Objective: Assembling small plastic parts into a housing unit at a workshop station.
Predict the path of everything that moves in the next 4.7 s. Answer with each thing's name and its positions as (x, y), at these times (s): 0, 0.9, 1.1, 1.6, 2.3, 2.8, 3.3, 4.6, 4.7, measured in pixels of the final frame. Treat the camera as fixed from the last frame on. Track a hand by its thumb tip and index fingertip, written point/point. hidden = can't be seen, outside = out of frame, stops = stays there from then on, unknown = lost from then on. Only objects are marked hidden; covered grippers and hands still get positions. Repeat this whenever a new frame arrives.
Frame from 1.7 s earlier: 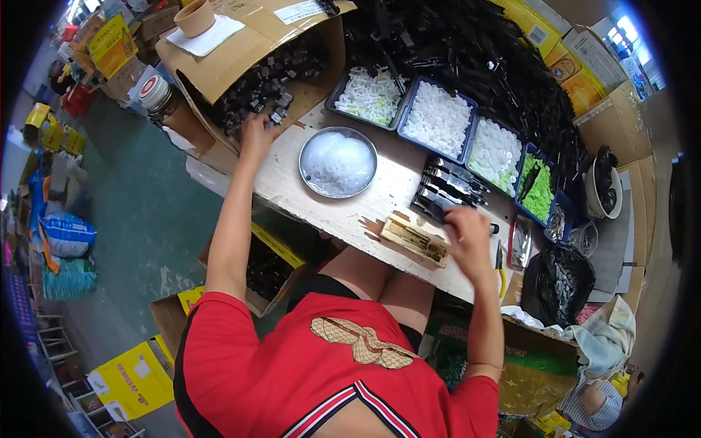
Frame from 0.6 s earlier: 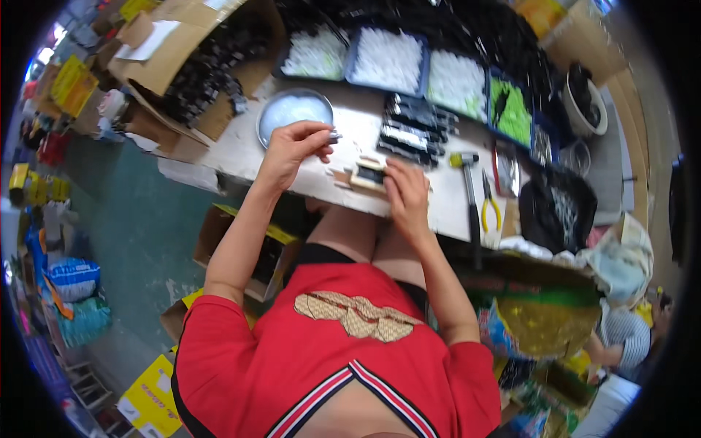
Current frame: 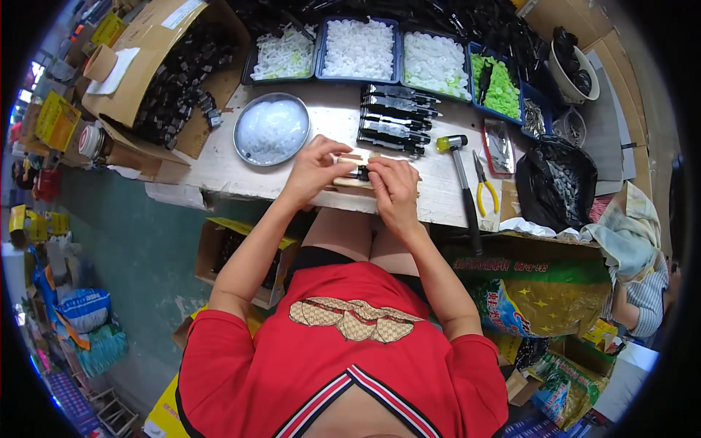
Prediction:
black plastic housing base: (365, 174) (382, 177) (382, 177) (382, 177) (382, 177) (382, 177) hidden (361, 172) (361, 172)
white plastic gear: hidden hidden hidden (364, 33) (383, 160) (387, 167) (387, 169) (363, 167) (363, 168)
left hand: (350, 168)/(350, 155) (365, 58)/(360, 51) (361, 49)/(362, 47) (367, 35)/(362, 40) (376, 150)/(382, 149) (379, 160)/(388, 158) (378, 163)/(388, 160) (355, 167)/(357, 154) (355, 167)/(357, 154)
right hand: (372, 175)/(373, 167) (511, 162)/(513, 157) (509, 156)/(508, 155) (506, 154)/(507, 152) (411, 176)/(411, 168) (397, 175)/(397, 170) (394, 176)/(394, 170) (374, 171)/(372, 167) (373, 171)/(371, 167)

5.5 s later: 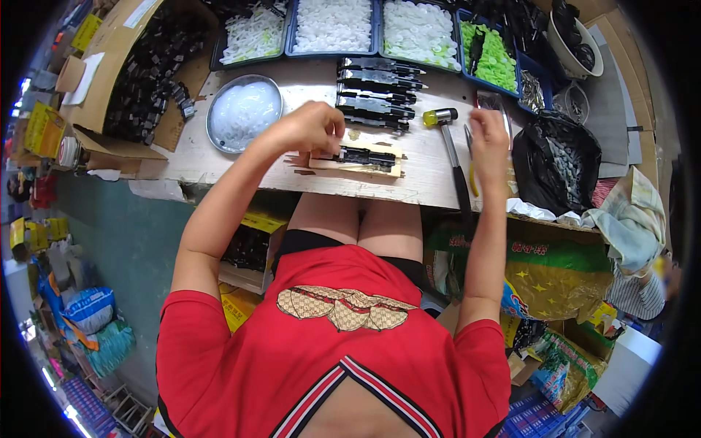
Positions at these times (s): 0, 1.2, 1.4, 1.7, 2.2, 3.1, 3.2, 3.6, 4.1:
black plastic housing base: (361, 157) (361, 157) (361, 157) hidden hidden hidden hidden hidden (339, 154)
white plastic gear: hidden (421, 41) (408, 86) (387, 151) (372, 165) (364, 170) (361, 168) (354, 153) (348, 154)
thin metal pin: hidden hidden (480, 121) (406, 151) (378, 162) hidden hidden hidden hidden
left hand: (338, 144)/(337, 135) (424, 39)/(421, 42) (408, 85)/(406, 86) (386, 153)/(390, 149) (358, 162)/(372, 156) (355, 172)/(366, 163) (353, 169)/(362, 161) (346, 155)/(351, 147) (343, 165)/(347, 145)
right hand: (472, 122)/(473, 117) (510, 120)/(505, 114) (485, 120)/(479, 112) (417, 145)/(410, 141) (385, 158)/(380, 156) (368, 158)/(363, 158) (364, 158)/(360, 156) stops

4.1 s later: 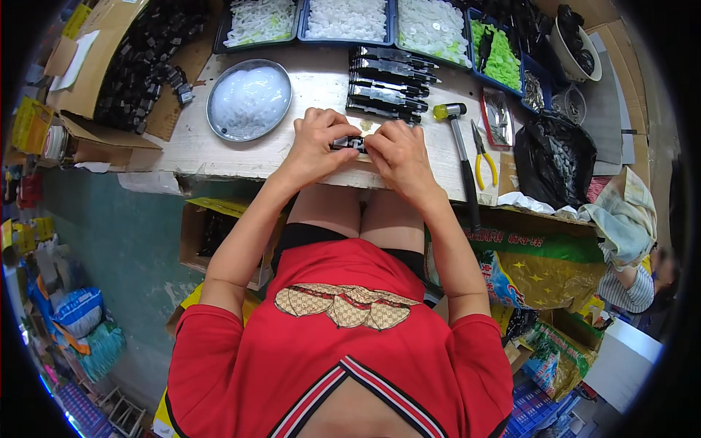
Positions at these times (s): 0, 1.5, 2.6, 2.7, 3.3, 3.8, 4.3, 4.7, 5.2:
black plastic housing base: (353, 143) (392, 150) stops
green plastic gear: hidden hidden hidden hidden (378, 141) (372, 160) (371, 166) (363, 160) (363, 153)
thin metal pin: hidden hidden hidden hidden hidden (395, 149) (374, 159) hidden hidden
left hand: (352, 155)/(357, 134) (476, 63)/(477, 64) (427, 126)/(427, 123) (417, 123)/(418, 125) (374, 141)/(385, 133) (369, 163)/(385, 155) (363, 167)/(378, 160) (351, 159)/(363, 159) (353, 154)/(366, 147)
right hand: (372, 149)/(370, 144) (496, 137)/(497, 135) (496, 121)/(496, 116) (497, 122)/(497, 117) (508, 126)/(506, 119) (408, 147)/(404, 142) (380, 153)/(376, 153) (369, 158)/(362, 151) (373, 161)/(373, 154)

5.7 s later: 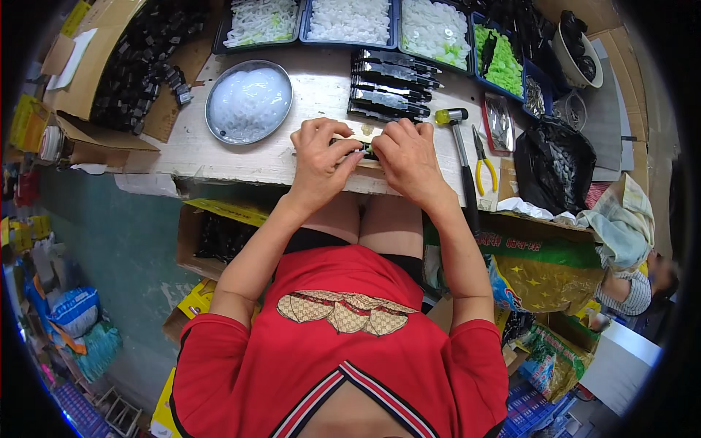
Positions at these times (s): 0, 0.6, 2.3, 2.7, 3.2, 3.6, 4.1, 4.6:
small white plastic piece: hidden hidden hidden hidden hidden hidden outside (231, 121)
left hand: (358, 155)/(357, 147) (360, 157)/(360, 152) (266, 15)/(267, 10) outside (265, 27)/(274, 18) (272, 28)/(275, 24) outside (228, 126)/(229, 116)
right hand: (383, 152)/(381, 148) (380, 154)/(377, 152) (555, 165)/(557, 156) (561, 163)/(562, 159) (556, 164)/(558, 161) (556, 165)/(558, 162) (558, 164)/(560, 161) (568, 163)/(572, 159)

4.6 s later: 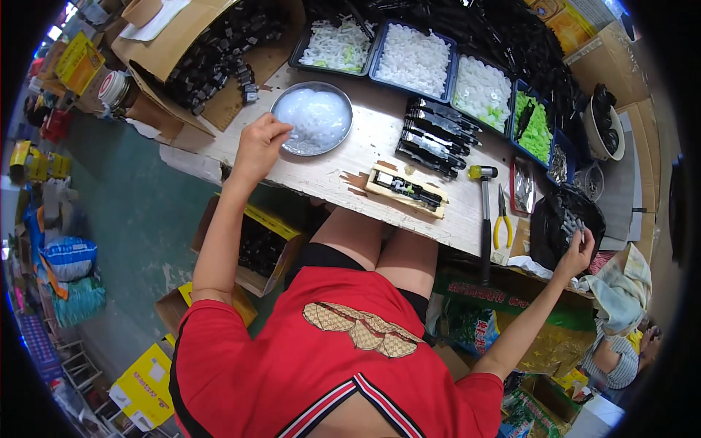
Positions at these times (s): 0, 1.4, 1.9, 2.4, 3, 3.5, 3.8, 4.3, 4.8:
small white plastic piece: (290, 131) (382, 179) (388, 196) (399, 195) (409, 194) (412, 192) (412, 191) hidden hidden
gray plastic shaft piece: (582, 233) (414, 195) (405, 198) (437, 198) (428, 196) (426, 196) stops
left hand: (287, 135)/(290, 126) (381, 176)/(388, 172) (392, 182)/(396, 182) (400, 191)/(404, 176) (403, 196)/(407, 180) (405, 196)/(405, 192) (404, 195)/(405, 192) (401, 195)/(404, 191) (399, 199)/(403, 195)
right hand: (580, 230)/(584, 227) (413, 206)/(420, 193) (422, 213)/(417, 201) (446, 208)/(448, 199) (436, 203)/(438, 194) (437, 203)/(437, 195) (441, 210)/(435, 201) (436, 211)/(430, 202) (516, 116)/(526, 117)

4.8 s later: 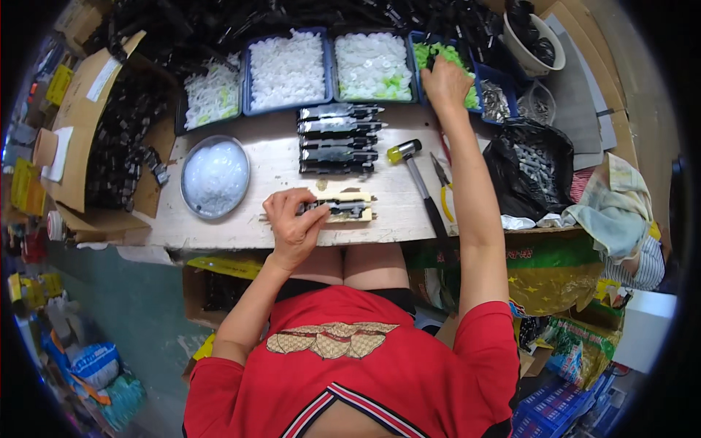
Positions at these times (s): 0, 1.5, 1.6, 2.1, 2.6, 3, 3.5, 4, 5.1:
yellow-headed mallet: (425, 195) (425, 195) (425, 195) (425, 195) (422, 188) (382, 219) (380, 225) (345, 216) (357, 193)
black plastic housing cover: (430, 60) (306, 207) (307, 207) (329, 209) (329, 207) (330, 207) (331, 208) (317, 207) (327, 209)
left hand: (324, 215)/(325, 210) (297, 210)/(298, 189) (296, 210)/(299, 191) (302, 214)/(322, 201) (292, 217)/(332, 205) (293, 209)/(330, 206) (298, 209)/(330, 205) (299, 208)/(314, 169) (321, 225)/(327, 209)
right hand: (426, 70)/(438, 66) (316, 211)/(308, 190) (316, 211)/(310, 191) (424, 175)/(432, 161) (422, 183)/(422, 175) (381, 215)/(385, 209) (374, 215)/(384, 213) (344, 207)/(356, 207) (357, 185)/(361, 184)

